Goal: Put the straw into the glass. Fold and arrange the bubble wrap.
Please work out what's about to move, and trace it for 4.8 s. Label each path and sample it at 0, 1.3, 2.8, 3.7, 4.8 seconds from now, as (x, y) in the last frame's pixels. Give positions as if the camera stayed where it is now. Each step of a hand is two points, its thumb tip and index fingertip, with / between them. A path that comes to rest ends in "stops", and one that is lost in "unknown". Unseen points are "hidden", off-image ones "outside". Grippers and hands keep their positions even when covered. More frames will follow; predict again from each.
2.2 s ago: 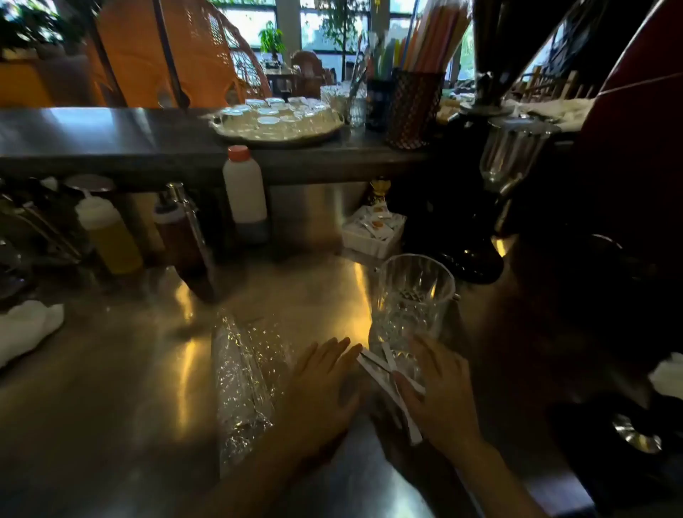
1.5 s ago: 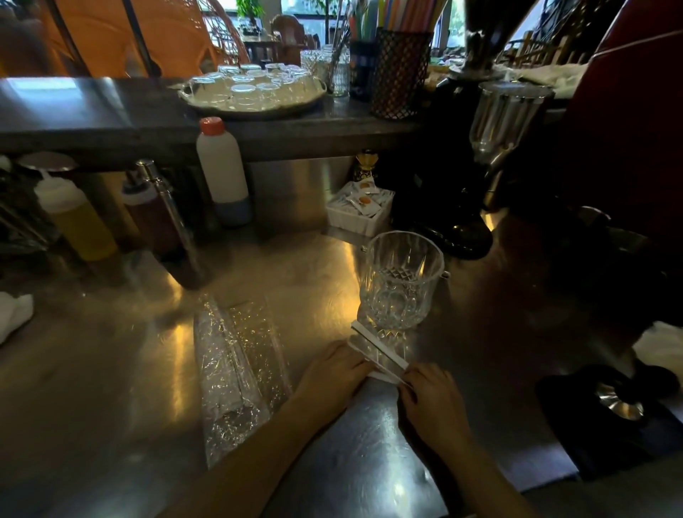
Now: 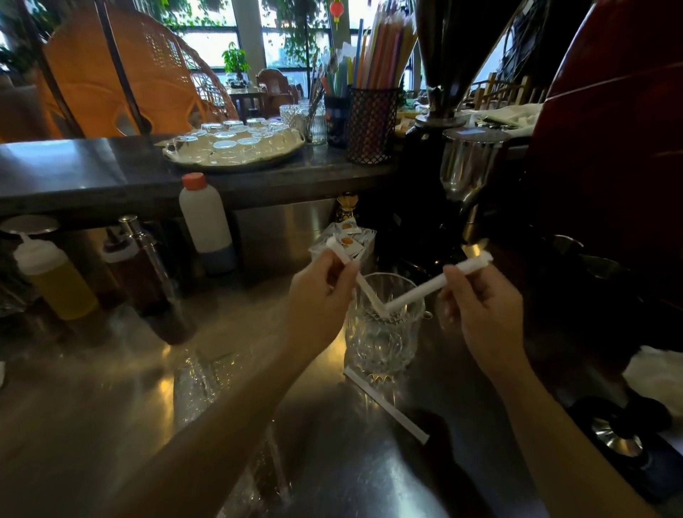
white paper-wrapped straw: (357, 278) (367, 306) stops
white paper-wrapped straw: (438, 282) (373, 299) stops
white paper-wrapped straw: (386, 406) (386, 406) (402, 255) hidden hidden
clear plastic wrap: (224, 411) (224, 411) (224, 411) (224, 411) (213, 445)
bundle of white wrapped straws: (198, 401) (198, 401) (198, 401) (198, 401) (165, 465)
left hand: (353, 262)/(359, 271) (337, 352)/(323, 325) (331, 410)/(310, 373) (284, 390)/(278, 375) (180, 480)/(151, 449)
right hand: (448, 270)/(445, 281) (383, 350)/(381, 344) (393, 258)/(403, 238) (308, 314)/(309, 313) (244, 438)/(236, 407)

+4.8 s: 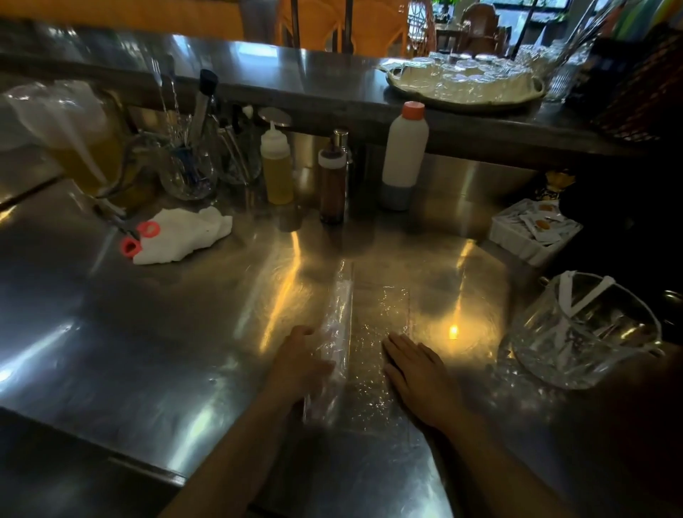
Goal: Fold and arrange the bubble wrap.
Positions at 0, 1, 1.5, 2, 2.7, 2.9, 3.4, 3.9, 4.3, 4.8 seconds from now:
clear plastic wrap: (361, 352) (355, 346) (355, 354) (353, 339) (341, 354) (358, 352) (368, 366) (374, 361) (395, 267) (389, 256)
bundle of white wrapped straws: (332, 347) (305, 321) (295, 327) (294, 333) (266, 349) (298, 394) (342, 440) (337, 435) (359, 365) (372, 358)
left hand: (332, 364)/(316, 329) (336, 374)/(336, 349) (289, 372)/(290, 343) (373, 360)/(376, 337) (299, 419)/(289, 386) (362, 446)/(342, 407) (335, 338)/(334, 329) (325, 320)/(322, 333) (319, 255)/(323, 263) (314, 261)/(321, 267)
right hand: (387, 361)/(384, 332) (365, 367)/(369, 334) (399, 364)/(395, 330) (359, 366)/(351, 344) (388, 352)/(375, 324) (396, 332)/(380, 312) (435, 337)/(435, 319) (437, 365)/(441, 365) (475, 292)/(472, 295) (468, 275)/(467, 277)

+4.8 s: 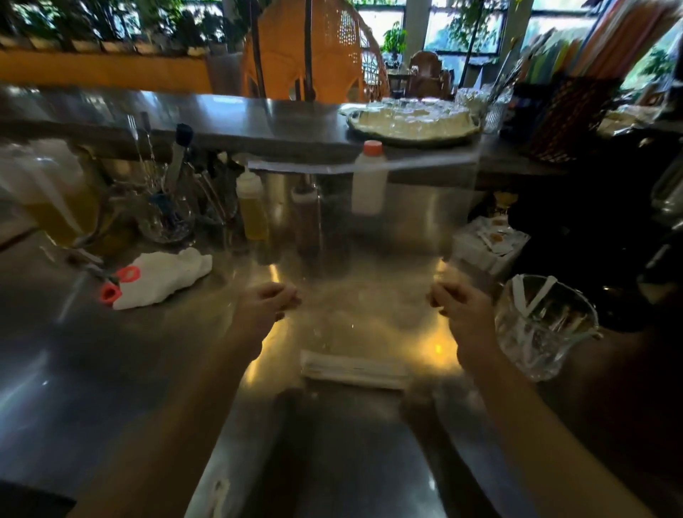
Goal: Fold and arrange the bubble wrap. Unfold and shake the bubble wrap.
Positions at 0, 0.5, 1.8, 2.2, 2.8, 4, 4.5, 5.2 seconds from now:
clear plastic wrap: (361, 278) (354, 266) (364, 262) (379, 319) (393, 321) (409, 307) (453, 288) (626, 250)
bundle of white wrapped straws: (354, 371) (352, 368) (418, 361) (479, 362) (542, 355) (408, 354) (441, 346) (598, 343)
left hand: (294, 289)/(301, 294) (302, 260)/(276, 225) (419, 192)/(419, 196) (370, 232)/(373, 240) (372, 242)/(376, 249) (434, 262)/(431, 253) (491, 208)/(486, 219) outside/(664, 139)
right hand: (432, 288)/(430, 289) (433, 279)/(426, 285) (488, 328)/(490, 325) (516, 311)/(517, 306) (580, 279)/(580, 276) (533, 292)/(533, 291) (522, 344)/(530, 331) outside

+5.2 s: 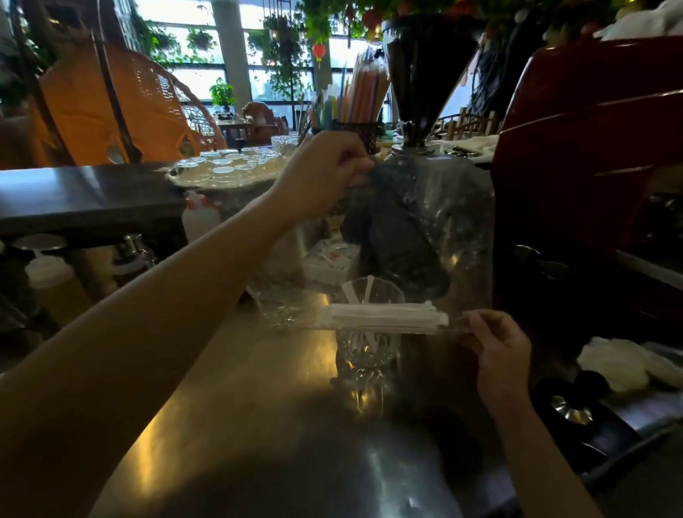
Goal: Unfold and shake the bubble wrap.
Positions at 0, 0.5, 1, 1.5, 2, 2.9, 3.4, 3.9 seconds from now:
clear plastic wrap: (374, 246) (487, 214) (463, 199) (431, 206) (429, 199) (398, 210) (374, 182) (346, 161)
bundle of white wrapped straws: (384, 317) (480, 297) (470, 278) (436, 283) (434, 281) (400, 294) (380, 301) (367, 302)
left hand: (371, 158)/(367, 167) (459, 111)/(454, 120) (417, 114)/(415, 124) (379, 135)/(376, 142) (364, 136)/(365, 143) (344, 185)/(338, 181) (309, 182)/(312, 181) (285, 166)/(283, 166)
right hand: (469, 317)/(466, 316) (595, 290)/(594, 289) (568, 255)/(567, 255) (538, 242)/(540, 242) (547, 209)/(554, 206) (472, 255)/(468, 258) (465, 196)/(463, 197) (427, 199)/(427, 197)

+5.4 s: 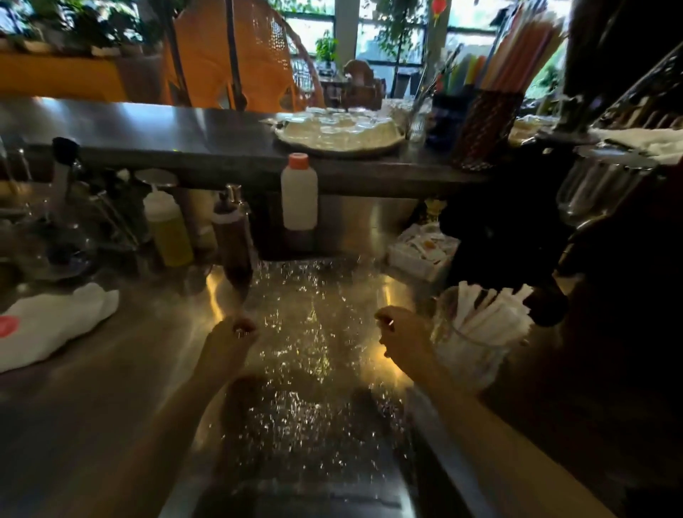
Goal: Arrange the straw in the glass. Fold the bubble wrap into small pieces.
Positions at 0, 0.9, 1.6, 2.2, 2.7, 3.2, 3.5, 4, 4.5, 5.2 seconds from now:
clear plastic wrap: (318, 358) (327, 343) (327, 343) (327, 343) (327, 343) (327, 343) (327, 343) (327, 343) (312, 405) (307, 407)
left hand: (258, 332)/(259, 331) (330, 319)/(330, 313) (487, 313)/(468, 265) (470, 302)/(484, 289) (473, 317)/(478, 288) (465, 314)/(470, 282) (406, 301)/(408, 271) (279, 366)/(274, 344) (255, 387)/(221, 382) (248, 395)/(245, 405)
right hand: (382, 321)/(373, 317) (383, 333)/(383, 317) (499, 296)/(526, 271) (470, 307)/(478, 284) (464, 292)/(470, 276) (469, 300)/(472, 272) (423, 291)/(428, 264) (365, 370)/(369, 352) (378, 370)/(387, 357) (377, 373)/(377, 376)

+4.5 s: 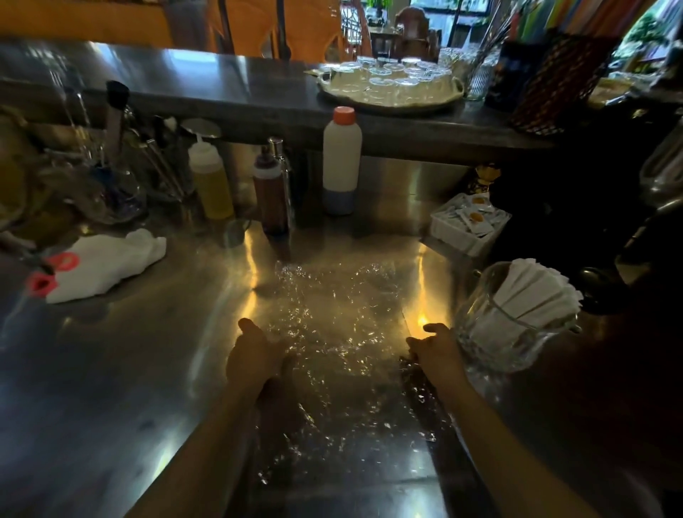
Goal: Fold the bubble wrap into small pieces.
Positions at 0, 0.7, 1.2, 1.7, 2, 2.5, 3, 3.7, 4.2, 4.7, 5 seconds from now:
clear plastic wrap: (341, 363) (337, 364) (338, 331) (352, 372) (354, 372) (350, 360) (333, 342) (335, 308) (348, 306) (343, 330) (347, 350)
left hand: (287, 340)/(256, 332) (280, 346)/(277, 355) (255, 314)/(276, 308) (251, 286)/(266, 283) (284, 325)/(282, 327) (284, 325)/(284, 336) (267, 293)/(268, 300) (262, 242)/(277, 249) (301, 293)/(299, 295) (293, 308)/(296, 303) (287, 314)/(299, 312)
right hand: (407, 339)/(418, 328) (407, 342)/(407, 344) (424, 320)/(416, 312) (435, 329)/(424, 325) (441, 305)/(431, 283) (427, 315)/(428, 310) (414, 326)/(418, 317) (389, 299)/(388, 295) (397, 304)/(397, 299) (399, 326)/(395, 321) (417, 341)/(406, 326)

